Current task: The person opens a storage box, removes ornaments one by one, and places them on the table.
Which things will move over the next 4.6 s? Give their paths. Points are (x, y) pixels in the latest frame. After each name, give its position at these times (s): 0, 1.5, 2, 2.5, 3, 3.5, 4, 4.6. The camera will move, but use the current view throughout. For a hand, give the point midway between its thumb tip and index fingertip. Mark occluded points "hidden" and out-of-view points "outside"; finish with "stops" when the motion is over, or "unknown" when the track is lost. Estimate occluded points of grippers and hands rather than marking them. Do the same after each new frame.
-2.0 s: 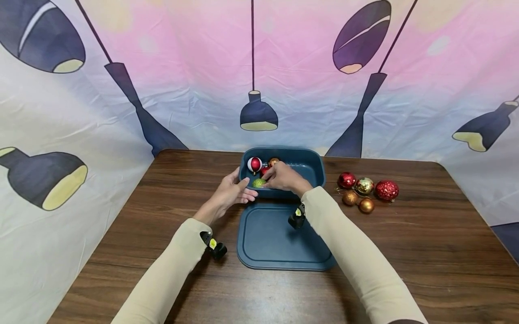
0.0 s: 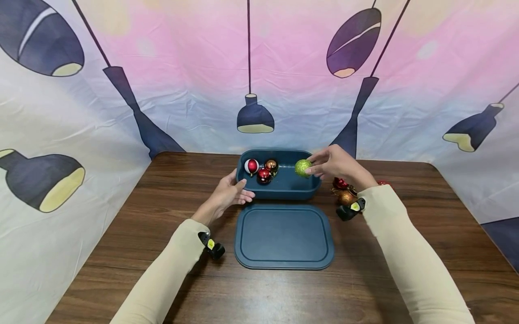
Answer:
green glitter ball ornament: (303, 168) (370, 190) (381, 201) (381, 208) stops
right hand: (300, 166) (368, 188) (380, 199) (381, 207) (382, 206) (380, 194) (355, 182) (312, 178)

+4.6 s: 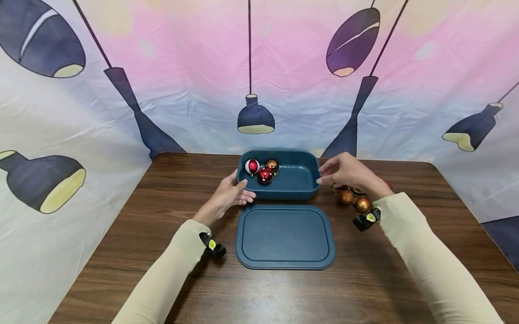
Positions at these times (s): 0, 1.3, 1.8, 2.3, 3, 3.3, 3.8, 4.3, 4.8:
shiny red ball ornament: (265, 176) (265, 176) (265, 176) (264, 176) (264, 177) (264, 177) (270, 172) (282, 170) (301, 168)
right hand: (313, 177) (264, 180) (259, 176) (258, 175) (257, 176) (257, 176) (264, 174) (277, 171) (297, 169)

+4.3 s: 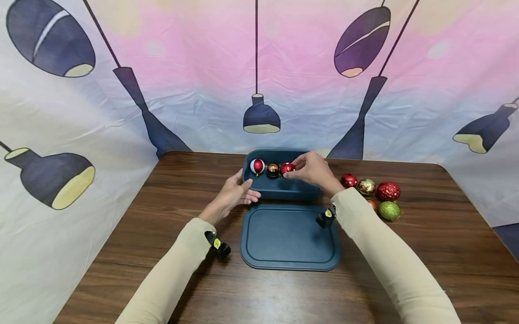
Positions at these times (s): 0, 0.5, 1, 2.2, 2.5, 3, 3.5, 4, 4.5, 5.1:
shiny red ball ornament: (287, 170) (306, 168) (330, 177) (349, 211) stops
right hand: (282, 171) (303, 169) (325, 178) (346, 212) (345, 215) (347, 213) (342, 195) (315, 180) (286, 174) (271, 171)

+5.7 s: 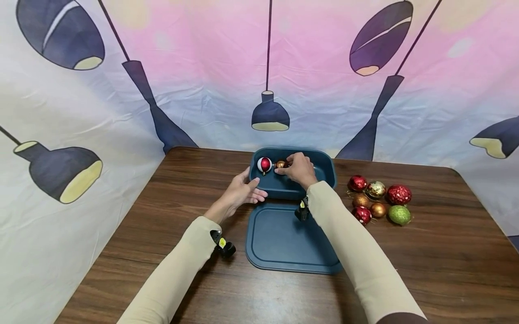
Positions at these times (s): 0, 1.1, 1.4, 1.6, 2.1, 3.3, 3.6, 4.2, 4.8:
shiny bronze ball ornament: (282, 167) (292, 164) (297, 164) (299, 165) (310, 168) (376, 205) (382, 213) (383, 223) (382, 225)
right hand: (275, 164) (284, 163) (290, 164) (293, 164) (303, 168) (370, 206) (377, 213) (380, 225) (380, 224)

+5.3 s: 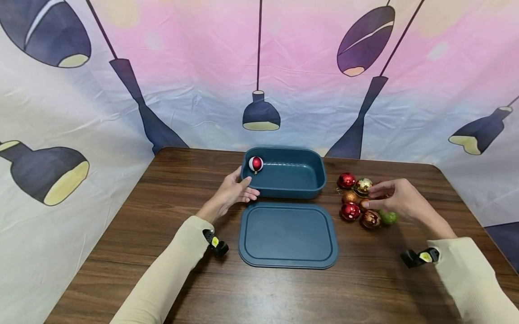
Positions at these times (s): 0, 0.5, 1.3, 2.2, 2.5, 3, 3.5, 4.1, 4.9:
red and white ball ornament: (256, 164) (256, 164) (256, 164) (256, 163) (257, 163) (263, 159) (287, 158) (324, 172) (359, 210)
right hand: (359, 199) (319, 177) (262, 170) (250, 163) (250, 165) (256, 161) (282, 158) (318, 173) (354, 212)

